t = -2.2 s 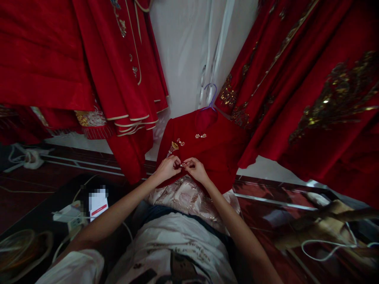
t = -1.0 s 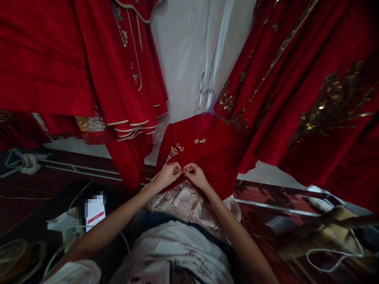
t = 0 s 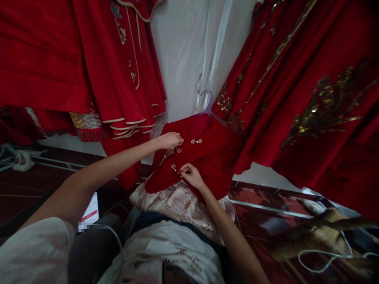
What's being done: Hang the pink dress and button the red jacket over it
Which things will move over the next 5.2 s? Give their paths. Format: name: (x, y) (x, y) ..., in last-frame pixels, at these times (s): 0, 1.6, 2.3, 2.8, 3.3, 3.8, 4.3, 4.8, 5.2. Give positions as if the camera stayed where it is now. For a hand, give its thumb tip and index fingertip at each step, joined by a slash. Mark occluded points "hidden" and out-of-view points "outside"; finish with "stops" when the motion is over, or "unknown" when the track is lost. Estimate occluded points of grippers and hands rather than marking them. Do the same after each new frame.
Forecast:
red jacket with flower buttons: (198, 155) (206, 158) (205, 133) (202, 137) (161, 160) stops
pink brocade dress: (182, 203) (182, 203) (182, 203) (182, 203) (184, 188) (189, 185) (195, 187) (195, 191) (194, 191)
right hand: (182, 173)/(181, 171) (191, 132)/(209, 131) (232, 125)/(238, 128) unknown

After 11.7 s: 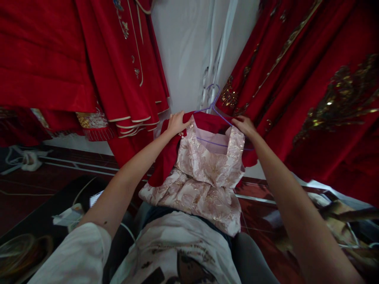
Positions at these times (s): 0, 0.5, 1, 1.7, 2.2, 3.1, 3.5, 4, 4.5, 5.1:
red jacket with flower buttons: (204, 124) (212, 124) (217, 127) (217, 153) (219, 155) (209, 153) stops
left hand: (193, 120)/(186, 117) (176, 118)/(179, 113) (196, 123)/(190, 119) (187, 130)/(186, 120) (190, 129)/(188, 129) (204, 140)/(205, 137) (206, 141)/(207, 138) (207, 141)/(207, 140) (209, 141)/(209, 142) (209, 142)/(209, 142)
right hand: (234, 122)/(234, 119) (253, 121)/(251, 113) (272, 129)/(272, 120) (212, 132)/(215, 129) (218, 139)/(223, 134) (210, 138)/(210, 134) stops

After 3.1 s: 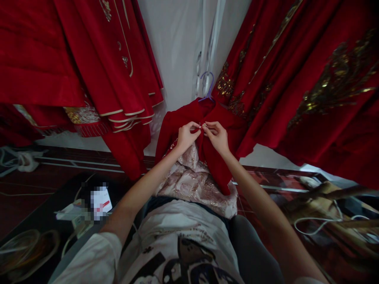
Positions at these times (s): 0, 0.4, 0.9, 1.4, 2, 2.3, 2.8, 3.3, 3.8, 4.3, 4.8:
left hand: (199, 130)/(200, 128) (201, 131)/(202, 128) (203, 132)/(202, 130) (204, 131)/(204, 132) (205, 132)/(205, 133) (205, 135)/(207, 132) (198, 137)/(200, 136) (188, 141)/(192, 142) (189, 145)/(188, 143) (179, 139)/(177, 134) (179, 137)/(180, 135)
right hand: (205, 128)/(205, 124) (205, 128)/(205, 122) (205, 129)/(205, 124) (206, 129)/(207, 124) (205, 130)/(206, 124) (207, 131)/(206, 124) (207, 146)/(208, 144) (196, 149)/(199, 144) (195, 146)/(200, 142) (197, 144)/(200, 139) (183, 135)/(185, 132)

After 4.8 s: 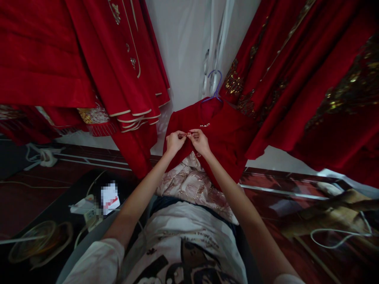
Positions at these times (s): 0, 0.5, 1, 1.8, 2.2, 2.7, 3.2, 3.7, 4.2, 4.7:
left hand: (185, 137)/(186, 135) (186, 140)/(186, 136) (186, 138)/(186, 136) (185, 160)/(182, 145) (176, 157)/(178, 153) (192, 174)/(196, 169) (190, 171)/(190, 164) (191, 165)/(189, 157) (189, 163)/(188, 156) (185, 161)/(188, 155)
right hand: (190, 136)/(191, 132) (191, 137)/(192, 135) (189, 137)/(189, 136) (198, 151)/(196, 149) (196, 160)/(198, 156) (203, 158)/(203, 155) (194, 164)/(193, 158) (192, 159)/(192, 156) stops

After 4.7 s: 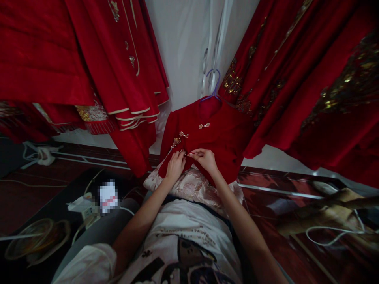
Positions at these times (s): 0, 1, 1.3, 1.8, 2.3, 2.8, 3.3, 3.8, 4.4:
left hand: (183, 159)/(186, 153) (183, 157)/(184, 155) (181, 156)/(182, 153) (184, 158)/(184, 153) (186, 156)/(188, 157) (185, 155)/(189, 154) (183, 134)/(185, 130) (188, 135)/(193, 132) (208, 125)/(208, 121)
right hand: (191, 155)/(192, 153) (187, 154)/(187, 153) (188, 155)/(187, 153) (205, 140)/(204, 138) (203, 142)/(201, 140) (202, 142)/(200, 142) (201, 145)/(197, 145) (210, 144)/(206, 145) (207, 144)/(202, 146)

